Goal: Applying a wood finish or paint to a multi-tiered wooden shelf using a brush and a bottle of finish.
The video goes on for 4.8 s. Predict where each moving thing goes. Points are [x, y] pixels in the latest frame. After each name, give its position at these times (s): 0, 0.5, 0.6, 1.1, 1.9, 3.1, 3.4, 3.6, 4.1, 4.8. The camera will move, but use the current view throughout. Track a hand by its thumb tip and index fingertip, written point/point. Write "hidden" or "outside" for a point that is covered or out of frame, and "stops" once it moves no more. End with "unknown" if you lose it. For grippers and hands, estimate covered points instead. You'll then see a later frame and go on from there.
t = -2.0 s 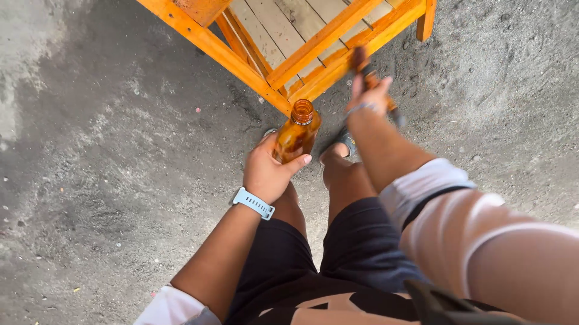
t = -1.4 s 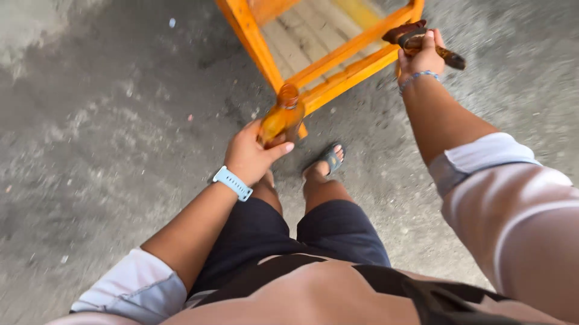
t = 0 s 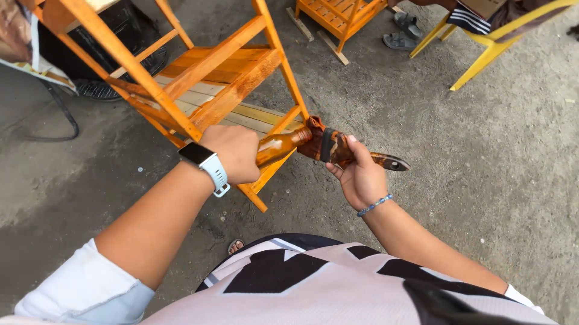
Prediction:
amber glass bottle of wood finish: [276, 147] [295, 141] [285, 136] [240, 121] [198, 125] [198, 138] [202, 133] [200, 142] [205, 125] [210, 115]
stained paintbrush: [346, 150] [364, 143] [357, 126] [309, 65] outside outside [158, 5] outside outside outside
left hand: [251, 166]/[244, 157] [267, 161]/[264, 150] [266, 165]/[258, 150] [249, 143]/[228, 130] [224, 137]/[205, 139] [219, 134]/[206, 137] [223, 129]/[209, 133] [223, 138]/[207, 142] [228, 126]/[214, 128] [232, 118]/[219, 115]
right hand: [354, 138]/[343, 138] [370, 131]/[359, 134] [366, 112]/[353, 114] [323, 51]/[304, 53] [173, 5]/[160, 1] outside [172, 19]/[158, 17] [173, 5]/[161, 1] outside outside

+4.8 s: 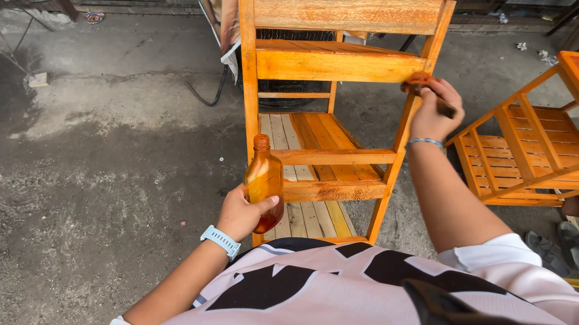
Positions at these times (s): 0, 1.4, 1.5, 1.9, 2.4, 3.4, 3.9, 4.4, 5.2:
amber glass bottle of wood finish: [263, 181] [234, 182] [229, 181] [217, 186] [211, 191] [220, 188] [218, 192] [217, 192] [229, 196]
stained paintbrush: [429, 93] [347, 81] [299, 80] [292, 97] [285, 116] [302, 127] [293, 184] [338, 57] [315, 185]
left hand: [276, 199]/[271, 186] [248, 193]/[240, 188] [246, 192]/[236, 190] [233, 197]/[224, 192] [227, 199]/[219, 195] [233, 201]/[227, 196] [230, 206]/[226, 198] [229, 207]/[223, 200] [240, 211]/[231, 204]
right hand: [428, 90]/[432, 85] [338, 66]/[341, 64] [292, 72]/[296, 67] [263, 7]/[272, 8] [274, 115]/[279, 105] [297, 126]/[302, 117] [287, 186]/[292, 176] [313, 53]/[323, 49] [310, 186]/[315, 174]

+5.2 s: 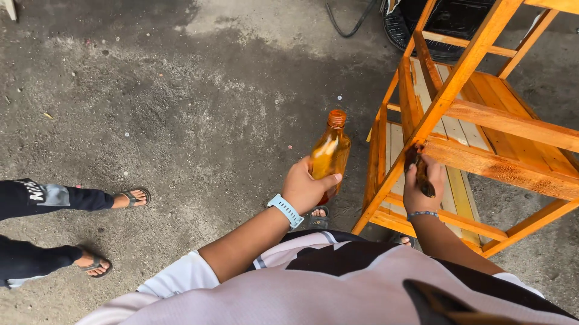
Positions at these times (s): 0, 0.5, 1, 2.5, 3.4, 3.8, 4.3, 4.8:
amber glass bottle of wood finish: [329, 156] [328, 159] [334, 178] [368, 157] [399, 166] [427, 145] [412, 138] [441, 149]
stained paintbrush: [419, 169] [409, 201] [413, 169] [396, 222] [499, 212] outside outside [573, 77]
left hand: [338, 176]/[328, 165] [339, 180]/[331, 167] [344, 195]/[334, 185] [372, 174]/[369, 162] [398, 182]/[396, 170] [433, 165]/[425, 149] [424, 162]/[412, 149] [449, 173]/[436, 157]
right hand: [412, 167]/[423, 157] [401, 200]/[410, 189] [400, 169]/[420, 157] [401, 216]/[394, 214] [495, 205]/[511, 204] outside outside [559, 69]/outside

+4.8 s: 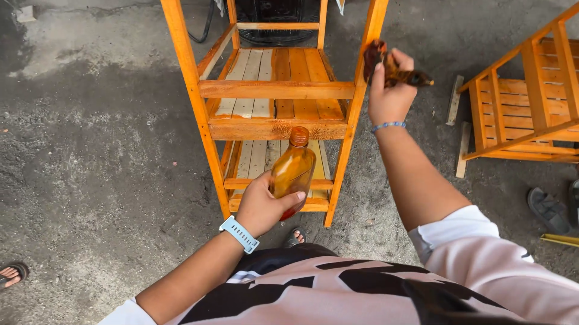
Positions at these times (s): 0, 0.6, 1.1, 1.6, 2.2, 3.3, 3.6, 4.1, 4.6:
amber glass bottle of wood finish: [292, 173] [295, 166] [294, 165] [290, 166] [284, 161] [271, 193] [266, 197] [297, 205] [302, 217]
stained paintbrush: [393, 70] [363, 147] [359, 164] [364, 210] [358, 201] [410, 99] [424, 135] [362, 209] [335, 222]
left hand: [302, 197]/[294, 180] [305, 187]/[297, 172] [304, 185]/[299, 169] [298, 187]/[292, 172] [293, 181]/[290, 167] [283, 215]/[279, 193] [274, 222]/[274, 201] [285, 231]/[304, 203] [288, 244]/[309, 214]
right hand: [380, 66]/[393, 51] [357, 145]/[366, 137] [354, 160]/[364, 153] [350, 204]/[358, 205] [363, 199]/[361, 197] [423, 98]/[413, 91] [437, 139]/[431, 121] [348, 219]/[371, 197] [327, 218]/[325, 204]

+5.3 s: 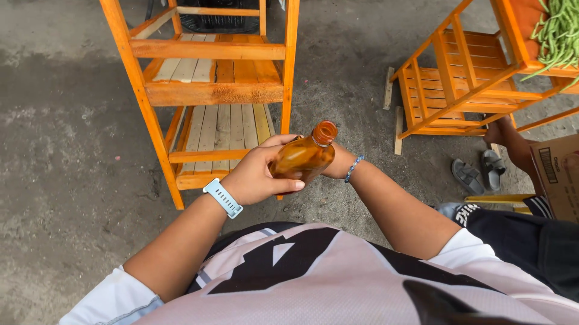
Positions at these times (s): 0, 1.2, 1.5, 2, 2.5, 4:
amber glass bottle of wood finish: [302, 158] [262, 152] [256, 157] [253, 153] [265, 145] [209, 114]
stained paintbrush: hidden [338, 137] [339, 135] [338, 132] [340, 138] [275, 89]
left hand: [302, 186]/[306, 160] [254, 182]/[245, 162] [252, 185]/[241, 164] [248, 182]/[236, 162] [250, 170]/[239, 157] [214, 137]/[207, 122]
right hand: [295, 176]/[283, 158] [346, 126]/[335, 124] [349, 125]/[338, 122] [351, 121]/[337, 121] [346, 127]/[336, 124] [286, 77]/[268, 81]

